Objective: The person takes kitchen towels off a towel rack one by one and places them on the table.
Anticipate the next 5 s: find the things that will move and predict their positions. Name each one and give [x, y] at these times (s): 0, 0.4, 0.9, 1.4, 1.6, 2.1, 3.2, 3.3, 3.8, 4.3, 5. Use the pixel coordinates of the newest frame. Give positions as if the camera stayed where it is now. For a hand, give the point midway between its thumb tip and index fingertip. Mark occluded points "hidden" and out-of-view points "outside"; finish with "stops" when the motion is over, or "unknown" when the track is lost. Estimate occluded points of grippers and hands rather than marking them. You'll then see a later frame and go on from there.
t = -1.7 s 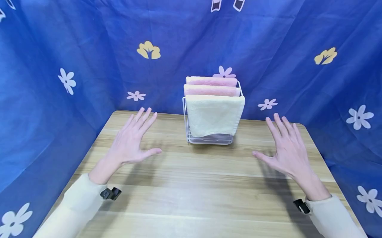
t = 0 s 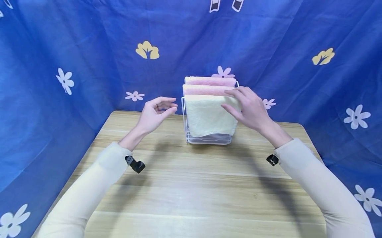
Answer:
pale yellow towel: [212, 115] [212, 115] [212, 115] [212, 116] [212, 115] [212, 114] [217, 104] [218, 102] [221, 97] [227, 90] [234, 86]
left hand: [166, 104] [171, 103] stops
right hand: [214, 99] [208, 100] [203, 99] [204, 100] [204, 100] [204, 99] [213, 86] [213, 85] [220, 79] [228, 70] [238, 63]

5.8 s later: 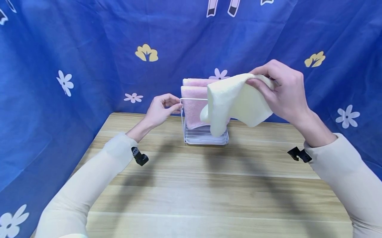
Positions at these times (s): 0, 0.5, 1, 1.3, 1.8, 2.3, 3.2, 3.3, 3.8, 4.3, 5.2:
pale yellow towel: [237, 100] [236, 115] [227, 133] [220, 144] [208, 158] [199, 167] [180, 182] [179, 182] [178, 176] [177, 173] [169, 178]
right hand: [240, 78] [237, 94] [225, 117] [218, 129] [204, 144] [195, 154] [172, 169] [171, 168] [169, 160] [168, 155] [161, 159]

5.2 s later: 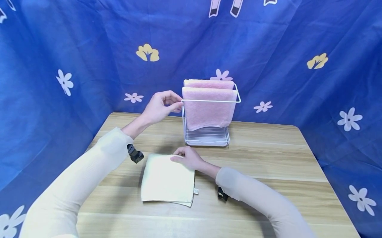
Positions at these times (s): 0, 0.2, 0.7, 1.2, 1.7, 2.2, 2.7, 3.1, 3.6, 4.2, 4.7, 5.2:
right hand: [161, 160] [161, 160] [170, 159] [182, 155] [189, 148] [196, 134] [201, 112] [202, 99] [202, 90] [199, 90] [195, 92] [196, 91]

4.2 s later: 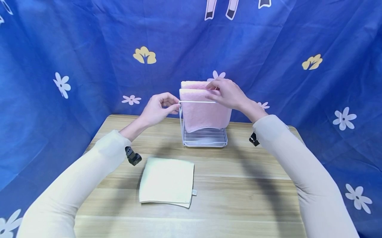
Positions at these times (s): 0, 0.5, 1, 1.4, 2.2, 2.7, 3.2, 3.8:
pink towel: [206, 110] [206, 110] [206, 109] [206, 106] [209, 99] [211, 92] [213, 86] [215, 78]
right hand: [196, 92] [193, 93] [193, 93] [195, 90] [199, 81] [203, 73] [208, 64] [210, 54]

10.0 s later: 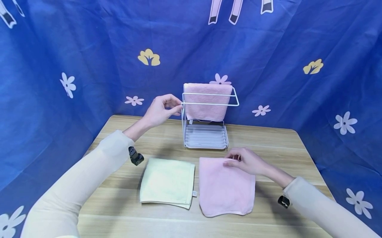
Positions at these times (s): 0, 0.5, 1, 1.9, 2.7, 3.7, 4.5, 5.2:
right hand: [214, 164] [212, 163] [210, 166] [208, 166] [213, 150] [209, 118] [201, 92] [199, 85]

